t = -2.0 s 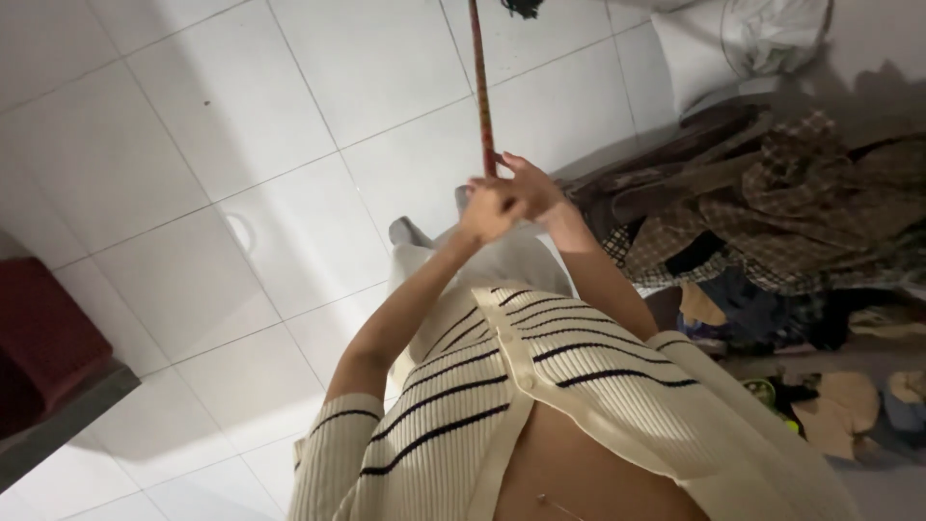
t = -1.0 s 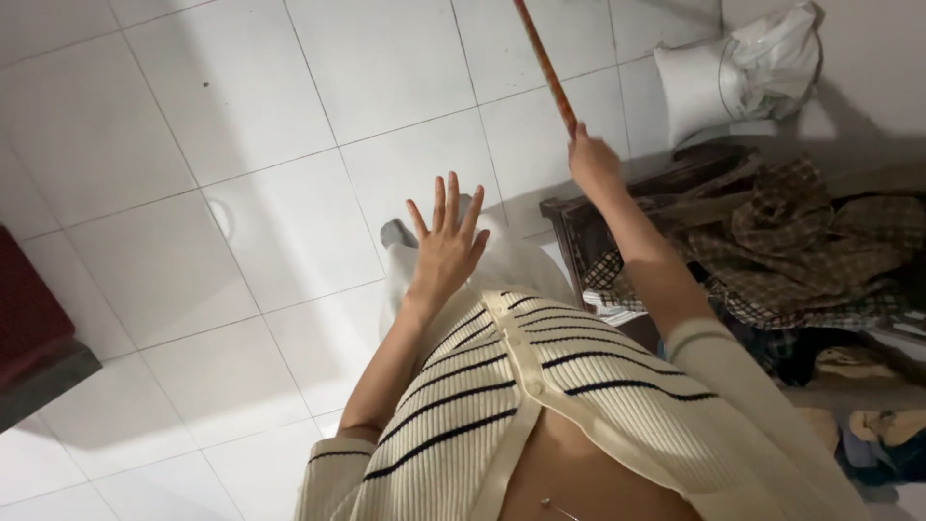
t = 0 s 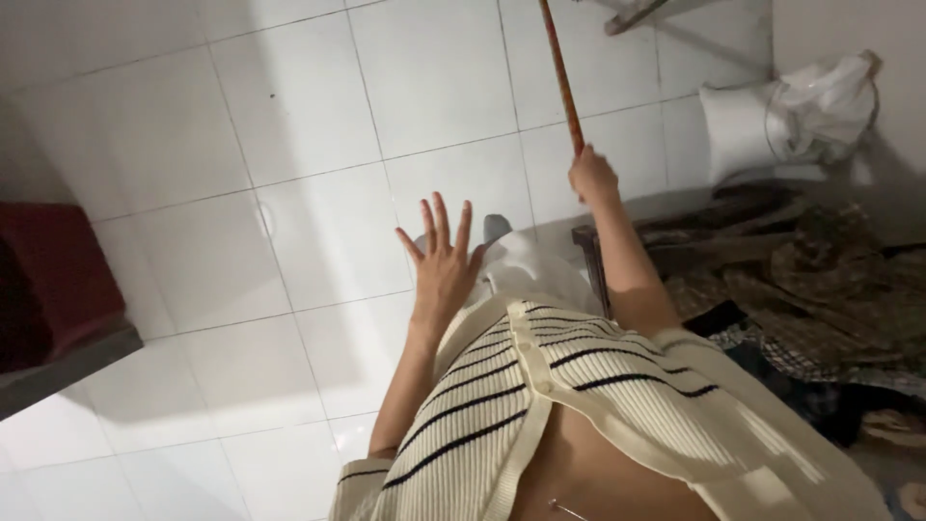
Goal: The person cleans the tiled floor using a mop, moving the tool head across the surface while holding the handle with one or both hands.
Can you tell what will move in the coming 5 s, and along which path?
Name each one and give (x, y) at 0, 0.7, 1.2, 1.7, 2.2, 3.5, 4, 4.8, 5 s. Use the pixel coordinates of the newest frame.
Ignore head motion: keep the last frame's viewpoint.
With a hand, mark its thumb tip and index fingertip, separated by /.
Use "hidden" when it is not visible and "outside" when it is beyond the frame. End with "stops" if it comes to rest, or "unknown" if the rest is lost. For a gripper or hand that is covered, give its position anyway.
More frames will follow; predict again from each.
mop with orange handle and black head: (558, 69) (547, 108) (540, 145) (520, 70) (520, 78) (523, 129) (533, 90) (521, 100) (550, 125)
left hand: (484, 247)/(466, 202) (478, 241)/(464, 198) (483, 243)/(472, 196) (448, 253)/(428, 212) (445, 253)/(426, 214) (458, 250)/(444, 208) (459, 253)/(441, 212) (469, 250)/(432, 203) (463, 250)/(428, 204)
right hand: (579, 155)/(582, 158) (604, 234)/(611, 216) (609, 274)/(616, 249) (551, 142)/(556, 129) (556, 166)/(564, 139) (589, 229)/(591, 209) (589, 163)/(589, 158) (586, 189)/(588, 168) (617, 235)/(620, 213)

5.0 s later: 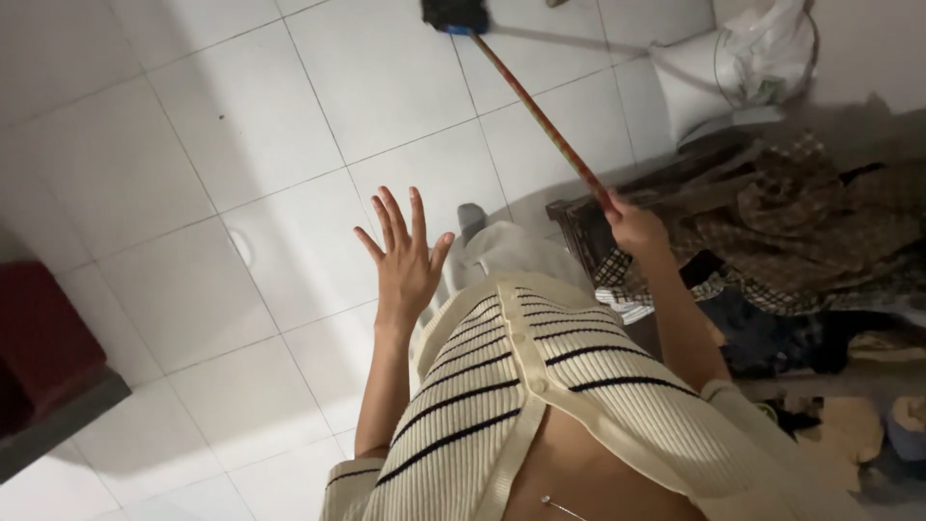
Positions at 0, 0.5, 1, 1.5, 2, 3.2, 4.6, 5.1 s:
mop with orange handle and black head: (530, 104) (513, 68) (556, 75) (562, 67) (594, 34) (537, 37) (509, 219) (496, 170)
left hand: (452, 235)/(412, 191) (463, 233)/(425, 184) (460, 236)/(421, 188) (462, 236)/(424, 188) (456, 241)/(418, 197) (463, 245)/(425, 196) (438, 358)/(402, 317) (443, 357)/(407, 314)
right hand: (608, 210)/(608, 187) (554, 164)/(562, 137) (630, 184)/(635, 168) (611, 151)/(615, 147) (625, 85)/(627, 74) (562, 114)/(567, 103) (579, 327)/(579, 300) (550, 253)/(551, 233)

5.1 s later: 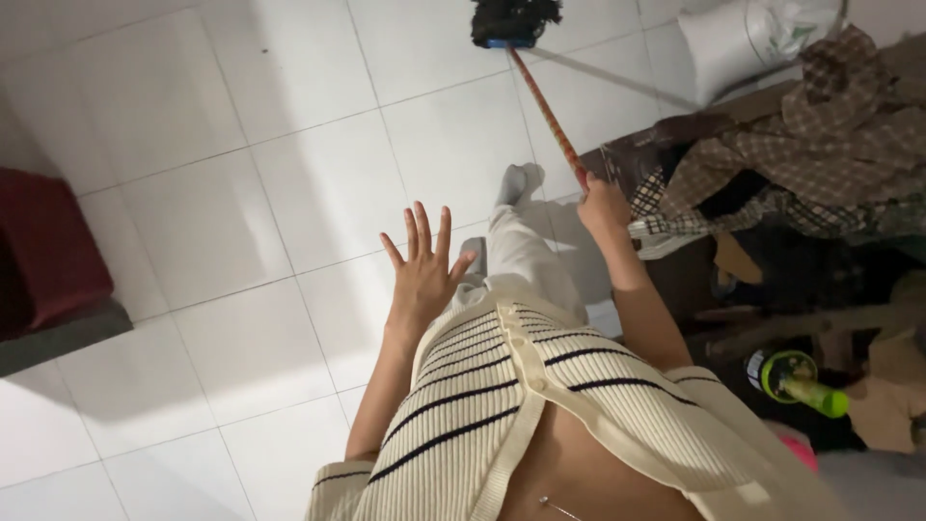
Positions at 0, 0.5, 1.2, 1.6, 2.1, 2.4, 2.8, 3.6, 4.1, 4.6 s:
mop with orange handle and black head: (541, 101) (529, 78) (521, 139) (528, 110) (520, 104) (540, 150) (552, 182) (559, 121) (552, 145) (552, 205)
left hand: (472, 256)/(442, 211) (445, 256)/(409, 217) (453, 246)/(419, 203) (454, 261)/(421, 223) (454, 267)/(421, 230) (486, 257)/(459, 210) (506, 258)/(480, 208) (508, 269)/(474, 226) (498, 276)/(470, 232) (496, 299)/(468, 257)
right hand: (585, 192)/(588, 173) (562, 170)/(563, 156) (564, 248)/(569, 224) (564, 199)/(570, 184) (542, 211)/(547, 183) (601, 259)/(607, 232) (611, 295)/(614, 276) (596, 202)/(594, 184) (604, 230)/(604, 211) (590, 330)/(583, 312)

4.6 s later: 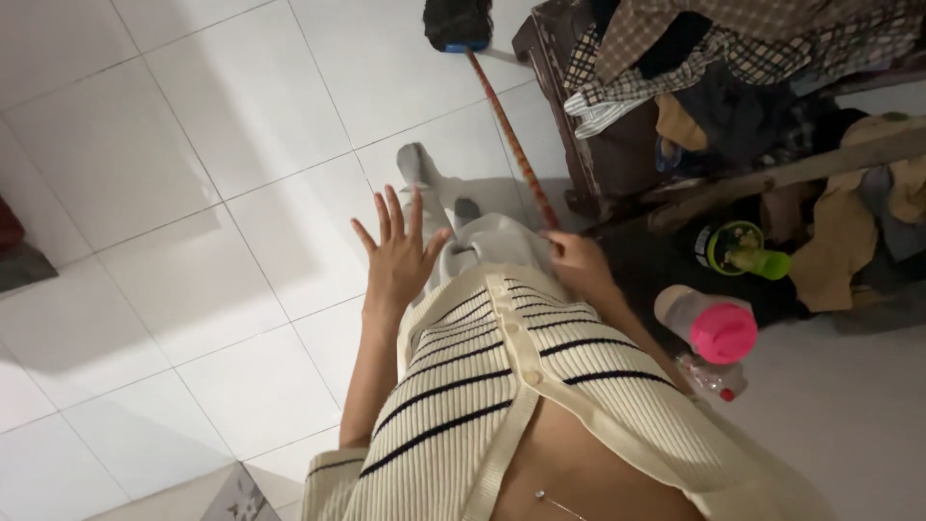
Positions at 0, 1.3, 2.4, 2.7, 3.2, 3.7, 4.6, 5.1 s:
mop with orange handle and black head: (503, 120) (460, 47) (444, 79) (471, 42) (472, 29) (468, 15) (476, 29) (469, 14)
left hand: (449, 235)/(414, 192) (454, 220)/(428, 161) (382, 155)/(380, 141) (422, 114)/(424, 112) (455, 125)/(463, 141) (460, 93)/(468, 109) (470, 100)/(482, 111) (437, 56)/(462, 75)
right hand: (553, 252)/(545, 234) (446, 116)/(450, 108) (372, 166)/(385, 162) (406, 119)/(415, 123) (430, 119)/(438, 113) (432, 91)/(436, 86) (455, 115)/(452, 112) (445, 76)/(446, 78)

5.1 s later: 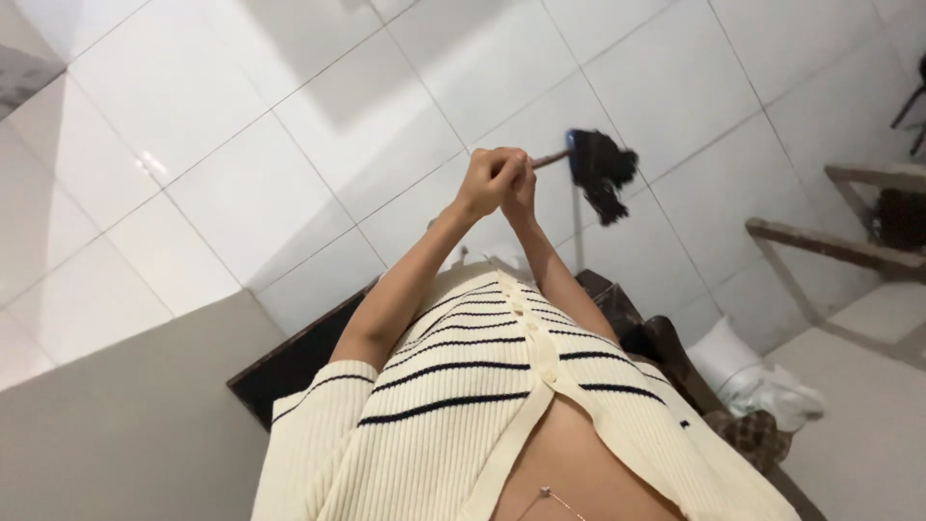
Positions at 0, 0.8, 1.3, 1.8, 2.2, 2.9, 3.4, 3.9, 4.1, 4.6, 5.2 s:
mop with orange handle and black head: (557, 156) (553, 66) (598, 87) (663, 141) (670, 134) (671, 140) (673, 130) (671, 140) (675, 153) (633, 125) (575, 108)
left hand: (518, 155)/(514, 182) (505, 115)/(508, 145) (539, 124)/(535, 155) (604, 217)/(591, 222) (622, 173)/(613, 188) (628, 235)/(619, 235) (624, 184)/(616, 195) (609, 182)/(597, 198) (598, 191)/(591, 203) (557, 149)/(550, 179) (513, 158)/(499, 185)
right hand: (500, 158)/(498, 159) (493, 116)/(504, 122) (521, 133)/(531, 139) (587, 177)/(587, 187) (595, 156)/(609, 167) (617, 166)/(611, 168) (609, 158)/(616, 161) (592, 160)/(595, 169) (595, 174)/(599, 179) (532, 137)/(539, 157) (479, 152)/(481, 152)

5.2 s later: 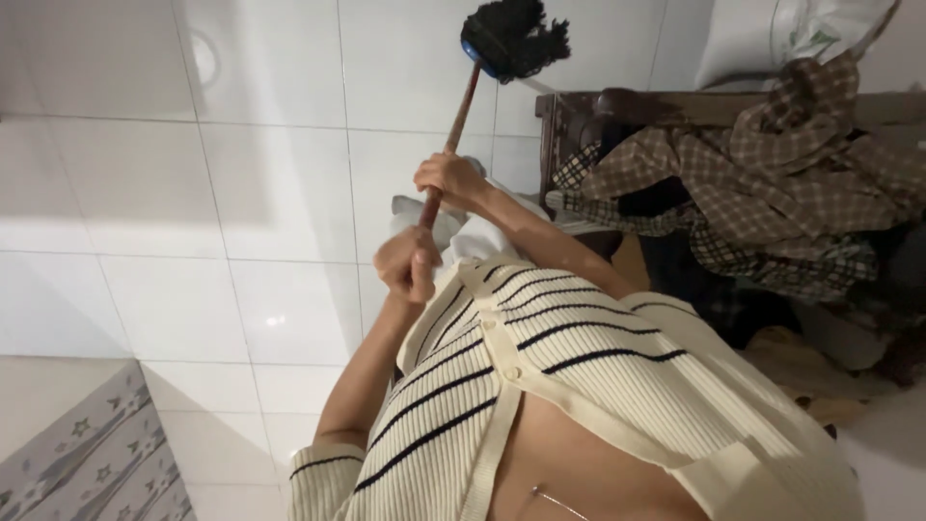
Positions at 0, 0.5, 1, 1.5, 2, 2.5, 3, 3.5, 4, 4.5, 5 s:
mop with orange handle and black head: (463, 113) (462, 52) (412, 115) (405, 99) (429, 75) (488, 120) (514, 170) (436, 64) outside outside (501, 61)
left hand: (421, 242)/(431, 261) (466, 177)/(462, 196) (341, 269)/(372, 284) (360, 255)/(385, 259) (486, 220)/(487, 215) (422, 167)/(421, 140) (375, 192)/(361, 150) (335, 187)/(308, 142) (335, 120)/(299, 72) (371, 90)/(344, 40) (389, 49)/outside
right hand: (422, 190)/(424, 189) (448, 109)/(445, 104) (400, 210)/(396, 209) (403, 183)/(382, 173) (458, 144)/(456, 148) (540, 254)/(547, 232) (580, 314)/(593, 299) (503, 178)/(510, 169) (462, 6)/outside (525, 86)/(524, 74) (578, 172)/(582, 156)

